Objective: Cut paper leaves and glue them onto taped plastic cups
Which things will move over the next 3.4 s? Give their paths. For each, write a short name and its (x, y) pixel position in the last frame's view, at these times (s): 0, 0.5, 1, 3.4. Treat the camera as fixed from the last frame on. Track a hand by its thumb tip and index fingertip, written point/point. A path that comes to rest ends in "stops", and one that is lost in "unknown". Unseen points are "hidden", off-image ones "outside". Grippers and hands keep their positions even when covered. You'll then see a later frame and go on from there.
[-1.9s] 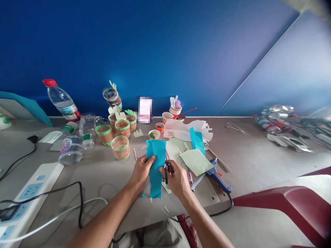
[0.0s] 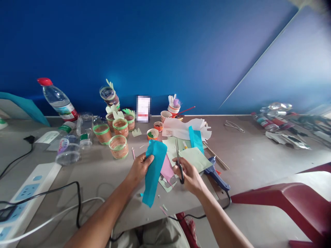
black-handled scissors: (179, 163) (183, 168) (171, 145) (178, 135)
long turquoise paper strip: (154, 172) (151, 176) (153, 182) (163, 139)
left hand: (156, 156)/(155, 160) (157, 157)/(157, 160) (162, 165)/(163, 166) outside
right hand: (172, 167)/(171, 164) (177, 172)/(176, 167) (166, 150)/(166, 142) (173, 139)/(176, 135)

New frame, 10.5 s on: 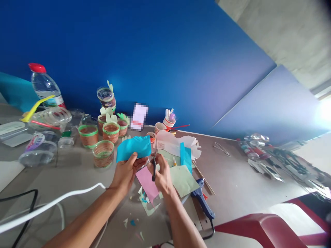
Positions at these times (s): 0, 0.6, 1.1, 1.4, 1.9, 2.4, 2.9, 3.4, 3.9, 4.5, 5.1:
black-handled scissors: (155, 161) (160, 159) (151, 176) (150, 188) (84, 223) (115, 204) (79, 242) (123, 205) (152, 181) (151, 164) (146, 172)
long turquoise paper strip: (134, 148) (136, 143) (87, 106) (82, 75) outside (113, 1) outside hidden (100, 108) (117, 148) (123, 149)
left hand: (143, 150)/(142, 153) (138, 146)/(135, 149) (87, 113)/(86, 117) (83, 82)/(74, 90) (56, 19)/(55, 23) (119, 34)/(117, 55) (36, 2)/(35, 17) unknown
right hand: (150, 163)/(151, 160) (153, 160)/(153, 156) (147, 184)/(142, 167) (153, 213)/(133, 182) outside/(65, 218) (106, 233)/(99, 202) outside/(47, 240) unknown

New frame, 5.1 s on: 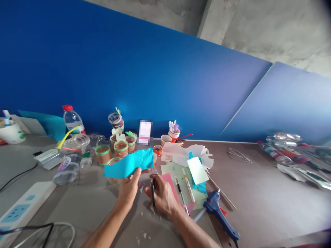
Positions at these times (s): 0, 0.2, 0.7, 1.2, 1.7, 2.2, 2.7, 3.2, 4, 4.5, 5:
long turquoise paper strip: (130, 164) (131, 166) (130, 166) (130, 166) (131, 168) (131, 170) (131, 170) (131, 169) (130, 169) (129, 171) (130, 172)
left hand: (142, 169)/(142, 173) (144, 170)/(140, 178) (143, 170)/(142, 175) (141, 170)/(142, 174) (144, 172)/(144, 179) (146, 173)/(145, 180) (145, 172)/(144, 181) (145, 173)/(145, 182) (144, 172)/(144, 180) (144, 172)/(144, 179) (147, 175)/(146, 183)
right hand: (147, 189)/(148, 181) (147, 189)/(147, 180) (145, 189)/(146, 181) (145, 190)/(146, 183) (143, 194)/(145, 187) (144, 194)/(145, 187) (143, 195)/(144, 185) (144, 193)/(144, 186) (145, 192)/(145, 186) (144, 192)/(145, 188) (144, 188)/(147, 190)

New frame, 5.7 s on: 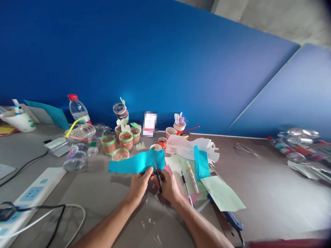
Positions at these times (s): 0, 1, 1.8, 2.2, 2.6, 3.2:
black-handled scissors: (158, 172) (182, 160) (190, 157) (201, 157) (197, 157) (195, 156)
long turquoise paper strip: (136, 163) (149, 183) (168, 190) (192, 185) (178, 180) (175, 179)
taped plastic cup with green rim: (121, 158) (121, 158) (121, 158) (121, 158) (136, 172) (134, 171)
left hand: (153, 167)/(151, 174) (161, 182)/(164, 181) (166, 192)/(167, 188) (158, 190)/(170, 189) (132, 170)/(137, 170) (130, 167)/(132, 172)
right hand: (151, 178)/(152, 179) (174, 163)/(173, 155) (193, 155)/(183, 153) (207, 153)/(195, 151) (203, 153)/(191, 150) (202, 152)/(188, 151)

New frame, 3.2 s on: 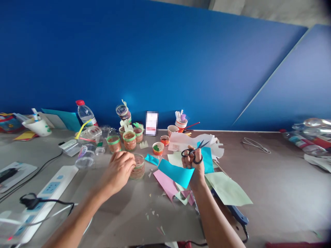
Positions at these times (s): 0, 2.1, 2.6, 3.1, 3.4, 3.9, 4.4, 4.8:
black-handled scissors: (194, 152) hidden (192, 151) (195, 151) (197, 151) (187, 153) (161, 170) (161, 167)
long turquoise paper strip: (176, 174) hidden (206, 191) (183, 181) (172, 176) (172, 178) (186, 173) (186, 173)
small turquoise paper piece: (152, 160) (152, 160) (152, 160) (152, 160) (152, 160) (156, 163) (145, 157) (144, 156)
taped plastic cup with green rim: (137, 167) (110, 162) (105, 166) stops
left hand: (133, 163)/(135, 168) (102, 156)/(106, 154) (95, 158)/(102, 157) (138, 172)/(147, 173) (151, 160)/(153, 152) (150, 159)/(152, 163) (148, 159)/(145, 164) (147, 160)/(145, 160)

